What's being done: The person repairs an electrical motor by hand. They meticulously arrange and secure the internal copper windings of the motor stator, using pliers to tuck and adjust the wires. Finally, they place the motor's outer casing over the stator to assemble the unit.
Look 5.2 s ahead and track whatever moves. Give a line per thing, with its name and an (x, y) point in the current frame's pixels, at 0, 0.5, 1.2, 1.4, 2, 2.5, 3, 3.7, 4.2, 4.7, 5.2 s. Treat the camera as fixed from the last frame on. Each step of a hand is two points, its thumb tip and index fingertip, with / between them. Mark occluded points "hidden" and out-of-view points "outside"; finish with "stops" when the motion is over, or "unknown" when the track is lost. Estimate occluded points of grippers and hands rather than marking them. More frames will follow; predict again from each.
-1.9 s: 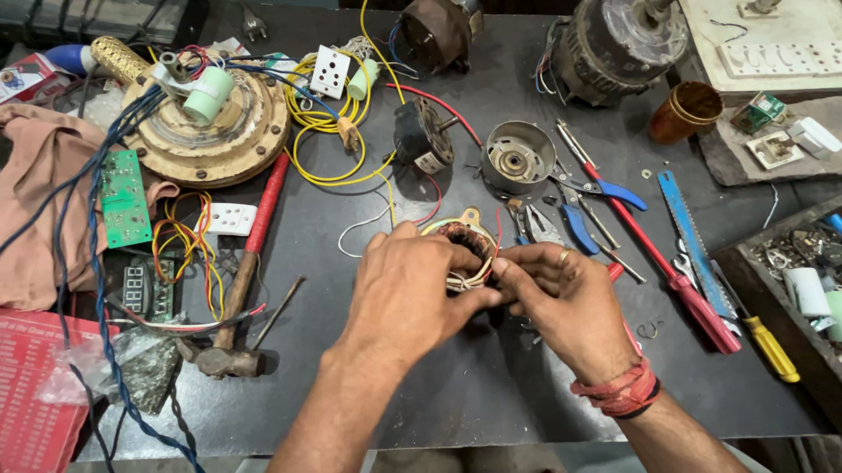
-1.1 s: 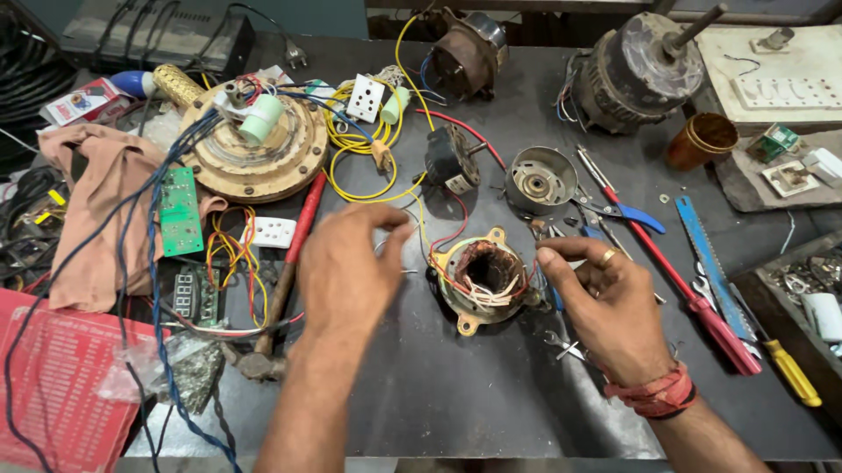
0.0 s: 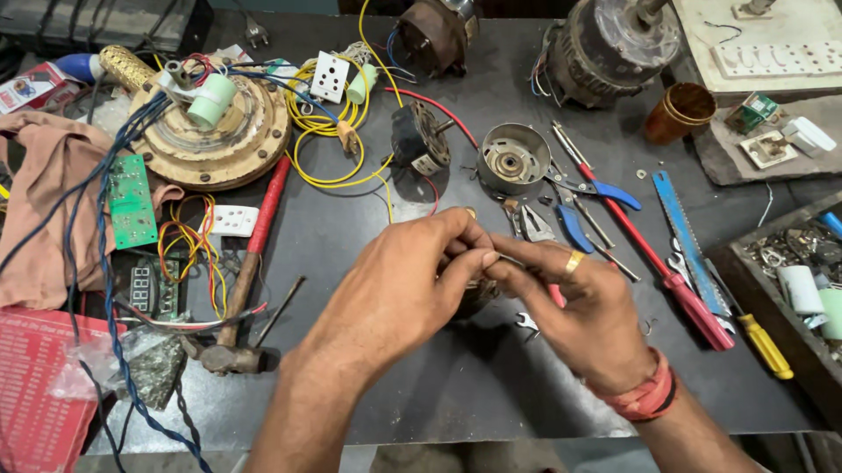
motor stator with copper windings: (466, 271) (466, 271) (463, 257) (461, 255) (459, 255) (461, 255) (451, 248) (449, 248) (448, 249) (449, 253) (453, 256)
short white binding string: (505, 258) (514, 265) (530, 275) (520, 288) (507, 285) (500, 288) (495, 275) (476, 270) (474, 272) (516, 305) (516, 297)
left hand: (485, 253)/(475, 251) (482, 271)/(477, 262) (484, 293)/(475, 255) (490, 283)/(471, 268) (485, 279)/(473, 269) (479, 303)/(471, 257) (460, 269)/(451, 241) (456, 267)/(443, 240) (459, 273)/(448, 245) (459, 277)/(455, 249) (463, 296)/(466, 264)
right hand: (498, 277)/(488, 239) (541, 274)/(538, 237) (544, 288)/(539, 286) (532, 300)/(532, 303) (521, 296)/(513, 295) (514, 299)/(509, 299) (505, 287)/(503, 290) (483, 281)/(486, 284) (483, 282)/(486, 290) (533, 298)/(534, 312) (592, 401)/(579, 404)

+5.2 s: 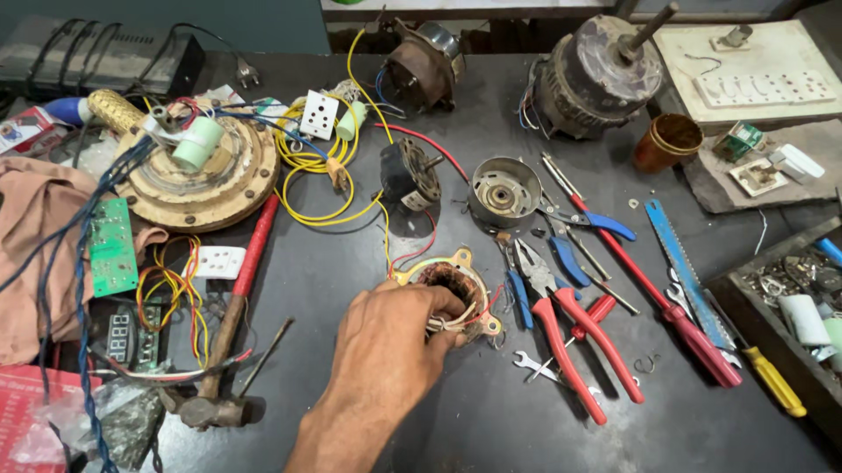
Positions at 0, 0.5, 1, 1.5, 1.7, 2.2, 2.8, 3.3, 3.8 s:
short white binding string: (511, 341) (511, 333) (511, 325) (499, 318) (496, 316) (503, 313) (489, 323) stops
left hand: (457, 338)/(459, 303) (461, 344)/(458, 294) (494, 336)/(493, 295) (492, 298)/(472, 313) (490, 296)/(455, 320) (460, 297)/(443, 307) (456, 323)/(446, 299) (454, 322)/(445, 296) (463, 322)/(449, 293)
right hand: (594, 461)/(580, 462) (568, 432)/(560, 432) (529, 322)/(513, 323) (513, 323)/(503, 320) (511, 324)/(505, 319) (518, 324)/(513, 321) (496, 338)/(496, 329) (488, 339)/(490, 333) (488, 337)/(487, 332)

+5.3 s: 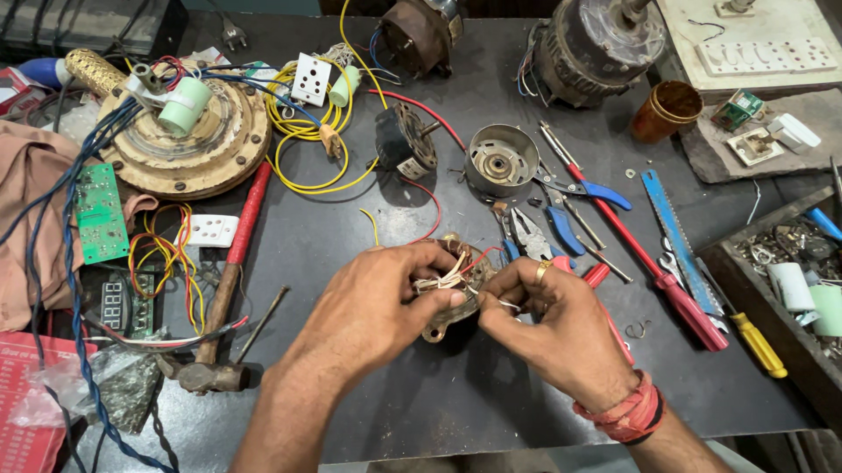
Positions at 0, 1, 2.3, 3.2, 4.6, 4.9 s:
motor stator with copper windings: (447, 282) (448, 278) (428, 272) (433, 273) (427, 278) (434, 283)
left hand: (459, 300)/(451, 263) (446, 282)/(438, 253) (417, 276)/(417, 257) (433, 269)/(436, 258) (438, 280)/(437, 263) (445, 290)/(439, 269)
right hand: (486, 314)/(485, 306) (482, 306)/(484, 300) (481, 308)/(477, 296) (470, 292)/(466, 289) (467, 292)/(467, 292) (465, 299)/(474, 298)

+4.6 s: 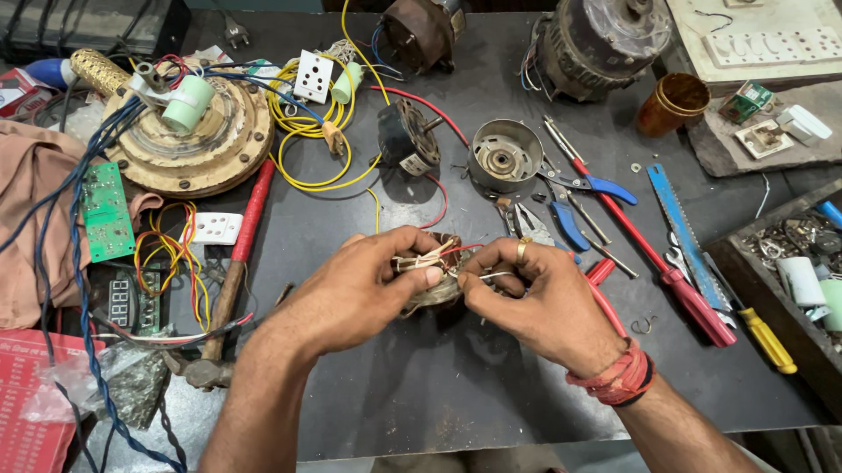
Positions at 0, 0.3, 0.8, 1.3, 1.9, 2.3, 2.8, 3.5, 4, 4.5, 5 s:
motor stator with copper windings: (426, 273) (433, 279) (442, 288) (432, 283) (433, 284) (433, 284) (436, 285) stops
short white binding string: (484, 276) (486, 280) (492, 308) (479, 316) (477, 315) (477, 317) (469, 313) (466, 313) (466, 296) (462, 264) (471, 262)
left hand: (438, 275)/(437, 258) (445, 285)/(439, 264) (453, 321)/(448, 270) (440, 290)/(438, 279) (439, 294)/(439, 278) (441, 289)/(432, 284) (439, 283)/(433, 280) (440, 265)/(427, 257) (451, 261)/(434, 262) (460, 282)/(463, 260) (477, 286)/(470, 291)
right hand: (467, 287)/(467, 287) (465, 294)/(475, 293) (474, 325)/(472, 322) (470, 326)/(470, 315) (467, 324)/(469, 312) (465, 323)/(467, 312) (470, 326)/(473, 305) (482, 335)/(483, 338) (485, 308)/(491, 321) (482, 280)/(481, 295) (500, 242)/(496, 246)

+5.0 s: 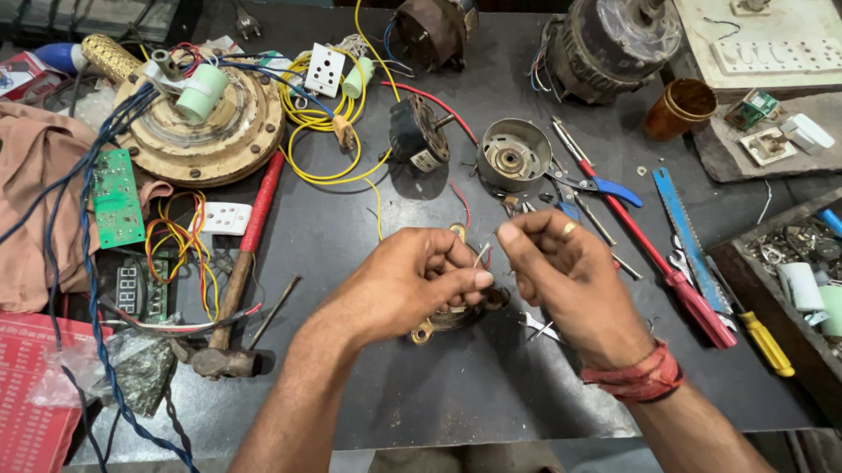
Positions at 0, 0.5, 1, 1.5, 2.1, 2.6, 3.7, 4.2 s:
short white binding string: (480, 256) (481, 288) (483, 281) (481, 284) (470, 274) (464, 280) (466, 290) (464, 294)
left hand: (486, 280)/(478, 285) (481, 280)/(467, 285) (476, 276)/(469, 284) (471, 288)/(465, 284) (466, 289)/(464, 278) (454, 282)/(463, 276) (457, 267)/(448, 264) (455, 269)/(435, 262)
right hand: (509, 238)/(504, 241) (496, 298)/(477, 285) (492, 292)/(485, 287) (493, 291)/(485, 287) (487, 306)/(486, 256) (482, 303)/(493, 253) (484, 316)/(485, 301) (478, 326)/(479, 314)

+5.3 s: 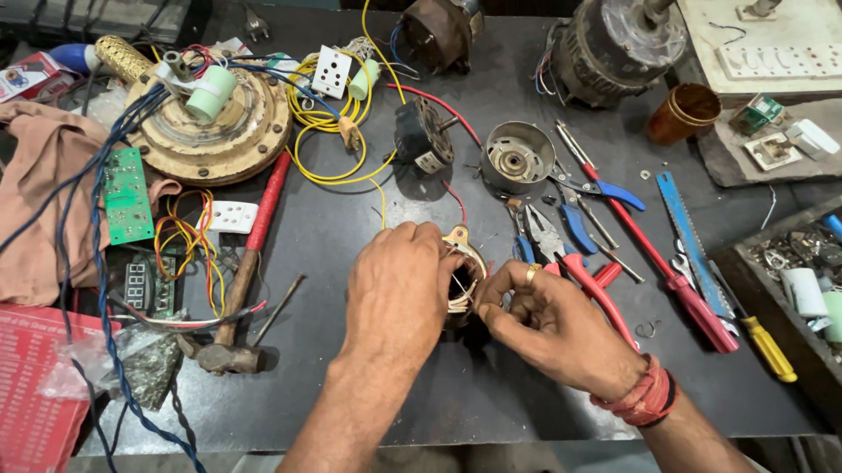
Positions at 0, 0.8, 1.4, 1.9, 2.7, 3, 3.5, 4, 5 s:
short white binding string: (463, 289) (449, 274) (467, 289) (464, 292) (467, 295) (470, 303) (469, 306) (475, 292) (475, 293)
left hand: (454, 261)/(433, 253) (478, 445)/(473, 410) (441, 280)/(456, 260) (446, 280)/(452, 273) (453, 291)/(453, 278) (460, 288)/(445, 281) (469, 266)/(448, 274) (481, 260)/(458, 261) (473, 312)/(476, 306)
right hand: (486, 320)/(487, 315) (484, 319)/(483, 311) (488, 314)/(485, 308) (489, 320)/(490, 313) (490, 321)/(491, 315) (489, 317)/(490, 313) (488, 319)/(487, 313) (486, 331)/(485, 320) (499, 286)/(493, 288)

